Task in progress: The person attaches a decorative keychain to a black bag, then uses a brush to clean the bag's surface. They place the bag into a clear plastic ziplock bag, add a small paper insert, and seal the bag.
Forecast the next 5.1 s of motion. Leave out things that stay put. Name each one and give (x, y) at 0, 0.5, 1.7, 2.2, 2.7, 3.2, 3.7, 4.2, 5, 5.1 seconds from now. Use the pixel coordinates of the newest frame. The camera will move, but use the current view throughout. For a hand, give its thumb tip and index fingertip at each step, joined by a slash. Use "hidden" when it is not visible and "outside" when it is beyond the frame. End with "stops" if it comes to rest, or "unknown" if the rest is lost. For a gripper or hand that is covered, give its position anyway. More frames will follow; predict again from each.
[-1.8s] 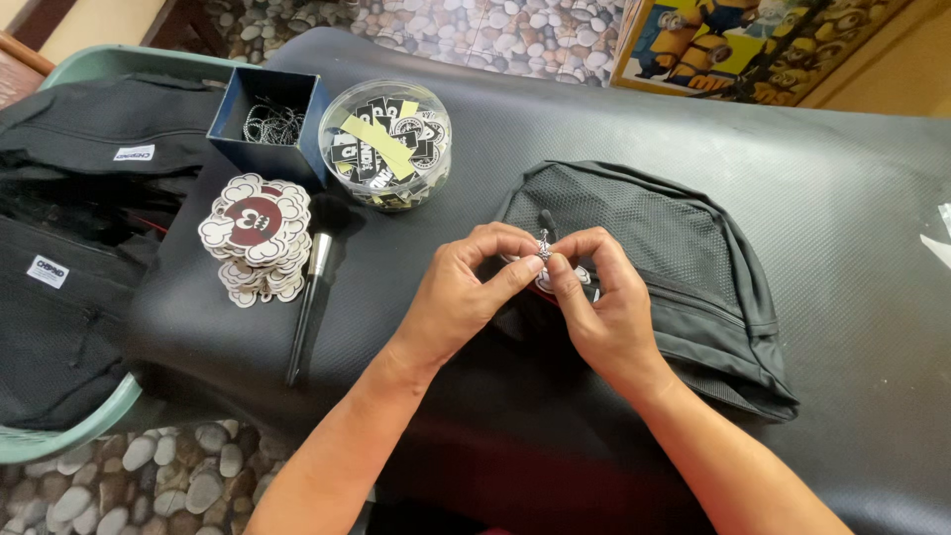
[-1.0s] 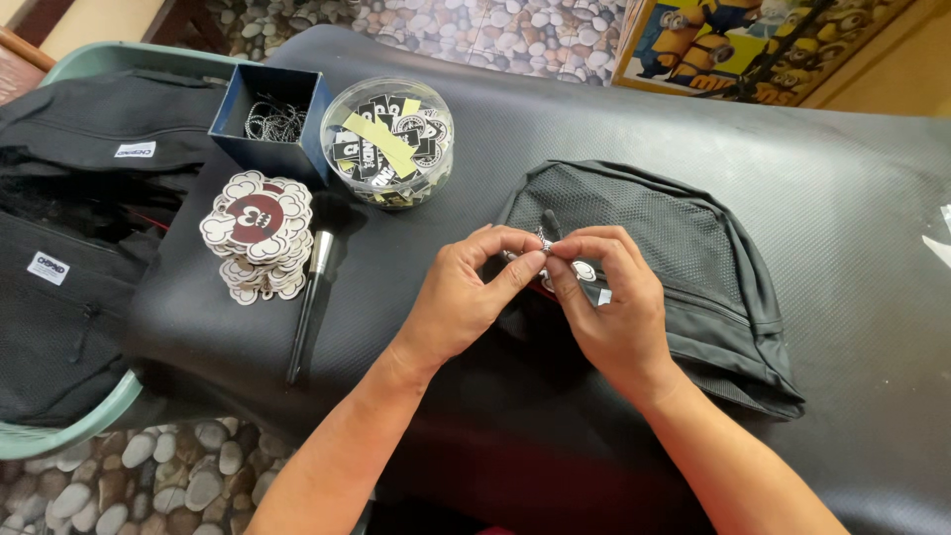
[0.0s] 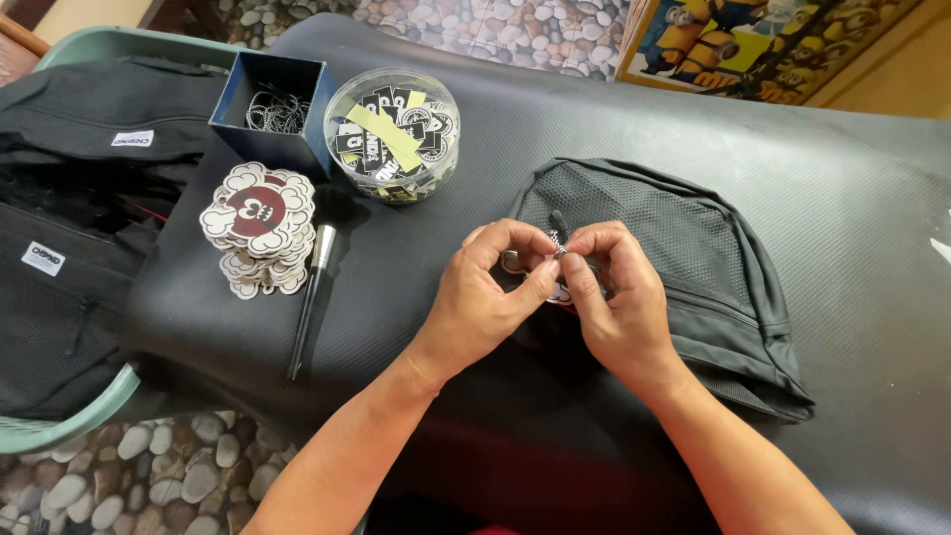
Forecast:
skull and crossbones keychain tag: (557, 282) (554, 284) (556, 286) (557, 287) (555, 285) (558, 282) (557, 280) (548, 283) (534, 297) (534, 297)
left hand: (559, 268)/(552, 254) (557, 265)/(548, 257) (559, 260)/(552, 254) (560, 258)/(553, 258) (559, 259)/(555, 259) (561, 261)/(558, 259) (556, 259)/(551, 256) (559, 261)/(554, 252) (525, 248)/(504, 258) (532, 266)/(504, 270)
right hand: (572, 256)/(573, 254) (571, 258)/(570, 254) (579, 252)/(579, 254) (580, 256)/(580, 253) (574, 256)/(568, 250) (588, 241)/(581, 244) (600, 254)/(588, 241) (544, 286)/(550, 281) (552, 310)/(565, 272) (553, 310)/(564, 273)

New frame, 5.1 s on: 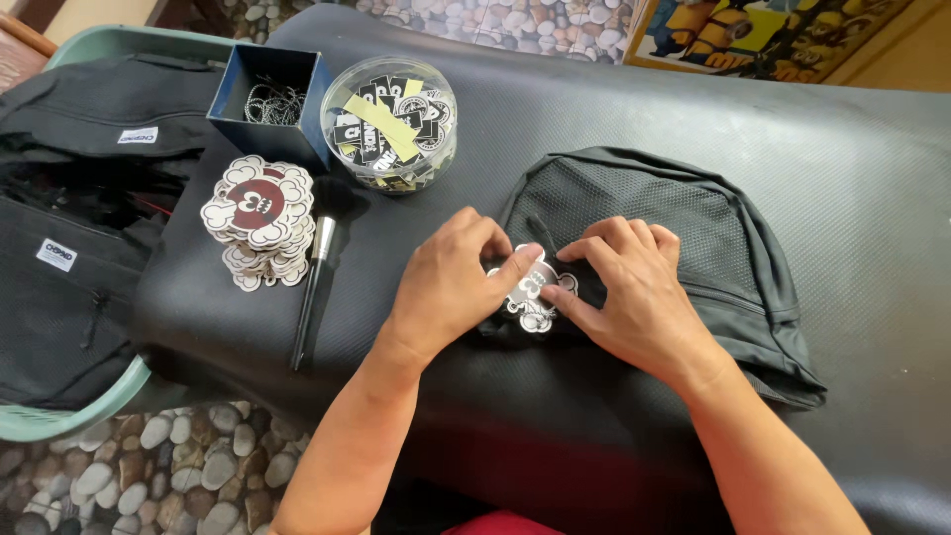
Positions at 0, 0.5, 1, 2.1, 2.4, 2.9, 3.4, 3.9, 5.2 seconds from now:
skull and crossbones keychain tag: (533, 285) (535, 288) (527, 260) (537, 245) (537, 246) (534, 253) (534, 257) (528, 249) (526, 245)
left hand: (530, 253)/(503, 258) (542, 276)/(522, 250) (525, 224)/(511, 216) (524, 212)/(506, 223) (528, 286)/(509, 273) (531, 282)/(511, 280) (535, 287)/(521, 276) (524, 256)/(511, 253) (497, 195)/(482, 209)
right hand: (553, 298)/(564, 261) (550, 295)/(560, 255) (562, 262)/(571, 246) (572, 245)/(568, 222) (570, 251)/(569, 225) (541, 283)/(545, 270) (542, 271)/(551, 266) (541, 284)/(545, 246) (281, 336)/(279, 339)

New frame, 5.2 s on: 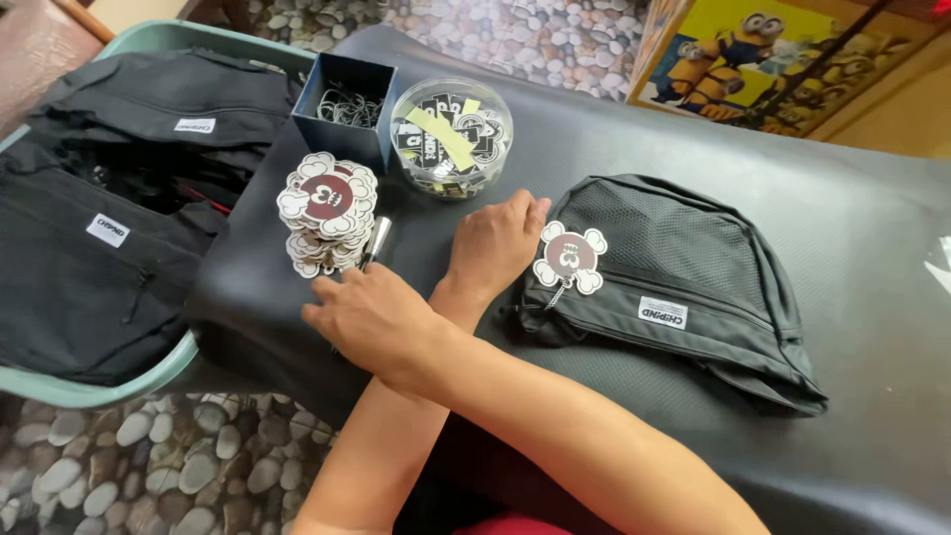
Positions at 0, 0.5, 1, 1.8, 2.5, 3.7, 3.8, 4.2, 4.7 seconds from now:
black waist bag with mesh pocket: (669, 285) (669, 285) (658, 278) (640, 288) stops
black makeup brush: (373, 253) (427, 239) (816, 213) (769, 212) (777, 203) (821, 214) (879, 209) (827, 227) (890, 254)
left hand: (545, 208)/(526, 220) (553, 215)/(531, 219) (605, 210)/(558, 200) (603, 203)/(610, 177) (602, 205)/(608, 187) (674, 235)/(677, 218) (674, 236)/(679, 217) (676, 236)/(681, 209) (678, 234)/(689, 204)
right hand: (336, 322)/(331, 325) (445, 290)/(423, 273) (894, 205)/(896, 215) (814, 219)/(815, 210) (808, 218)/(812, 207) (858, 214)/(855, 214) (912, 219)/(907, 212) (862, 217)/(860, 223) (948, 220)/(932, 235)

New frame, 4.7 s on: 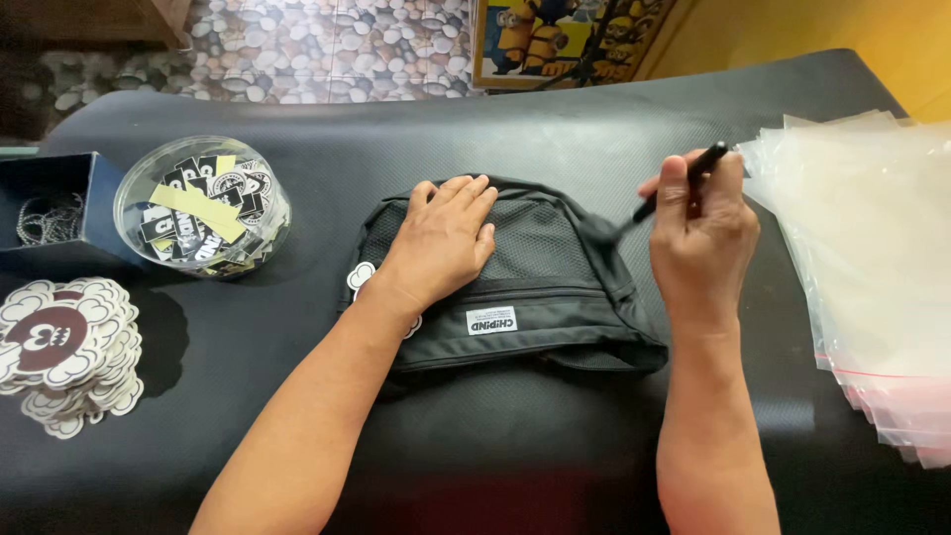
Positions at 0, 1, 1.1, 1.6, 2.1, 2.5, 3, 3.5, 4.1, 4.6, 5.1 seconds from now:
black waist bag with mesh pocket: (505, 282) (501, 280) (502, 281) (499, 281) (499, 282) (498, 282) (488, 284) (471, 285) (471, 285) (471, 285) (449, 293)
skull and crossbones keychain tag: (364, 281) (364, 281) (364, 281) (364, 281) (364, 281) (364, 281) (364, 281) (375, 304) (391, 322) (398, 328) (353, 316)
black makeup brush: (654, 199) (672, 208) (671, 184) (681, 225) (651, 211) (693, 204) (582, 207) (488, 229) (585, 249) (551, 268) (568, 293)
left hand: (492, 227)/(495, 192) (547, 263)/(570, 234) (548, 262)/(566, 240) (547, 266)/(555, 243) (547, 261)/(554, 245) (558, 251)/(547, 221) (383, 250)/(352, 231) (378, 294)/(348, 259) (385, 300)/(363, 287) (416, 339)/(394, 301) (349, 295)/(361, 294)
right hand: (678, 156)/(678, 170) (698, 151)/(699, 168) (698, 151)/(694, 166) (726, 153)/(707, 182) (686, 159)/(673, 179) (746, 158)/(728, 178) (635, 188)/(614, 199) (522, 221)/(520, 213) (614, 242)/(611, 242) (589, 255)/(576, 257) (616, 258)/(599, 277)

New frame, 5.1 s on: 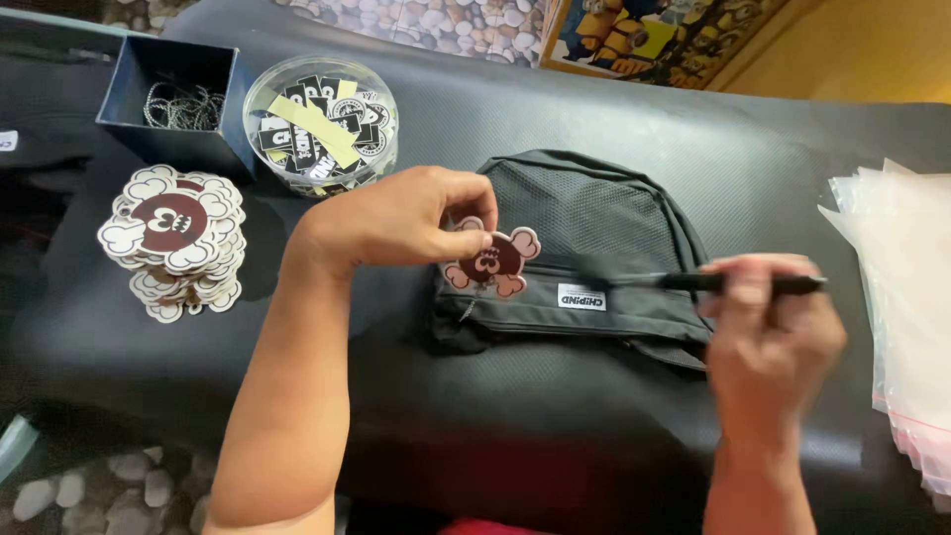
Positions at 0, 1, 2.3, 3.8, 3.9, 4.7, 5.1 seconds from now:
black waist bag with mesh pocket: (576, 259) (578, 256) (579, 261) (728, 266) (738, 271) (620, 269) (622, 272)
skull and crossbones keychain tag: (490, 260) (482, 249) (479, 252) (554, 257) (563, 250) hidden hidden
black makeup brush: (691, 282) (708, 340) (811, 322) (809, 429) (809, 434) (794, 248) (676, 320)
left hand: (478, 240)/(485, 243) (489, 231)/(481, 210) (484, 237)/(462, 187) (575, 385)/(554, 272) (576, 384)/(584, 244) (576, 289)/(546, 292) (545, 296)/(503, 287)
right hand: (756, 258)/(729, 273) (763, 337)/(742, 340) (916, 313)/(864, 323) (915, 319)/(944, 334) (891, 351)/(929, 320) (924, 163)/(829, 210) (734, 249)/(705, 284)

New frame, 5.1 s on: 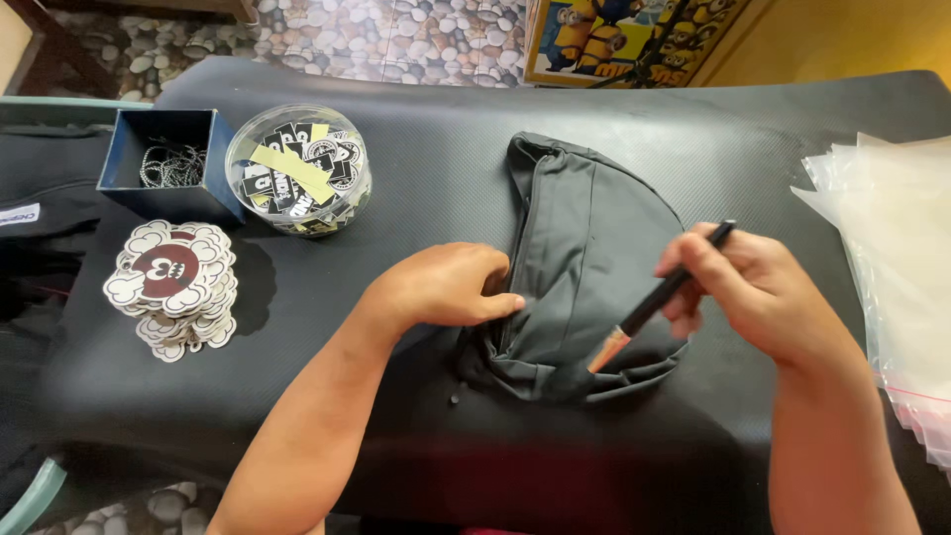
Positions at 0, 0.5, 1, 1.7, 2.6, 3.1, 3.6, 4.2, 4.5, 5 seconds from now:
black makeup brush: (642, 315) (677, 183) (656, 247) (767, 371) (653, 360) (630, 165) (706, 221) (676, 352) (696, 330) (660, 193)
right hand: (687, 242)/(667, 278) (694, 156)/(680, 173) (691, 224)/(672, 245) (839, 308)/(799, 345) (688, 309)/(666, 343) (669, 152)/(649, 156) (729, 212)/(732, 219) (721, 309)/(698, 326) (740, 286)/(715, 302) (674, 201)/(663, 193)

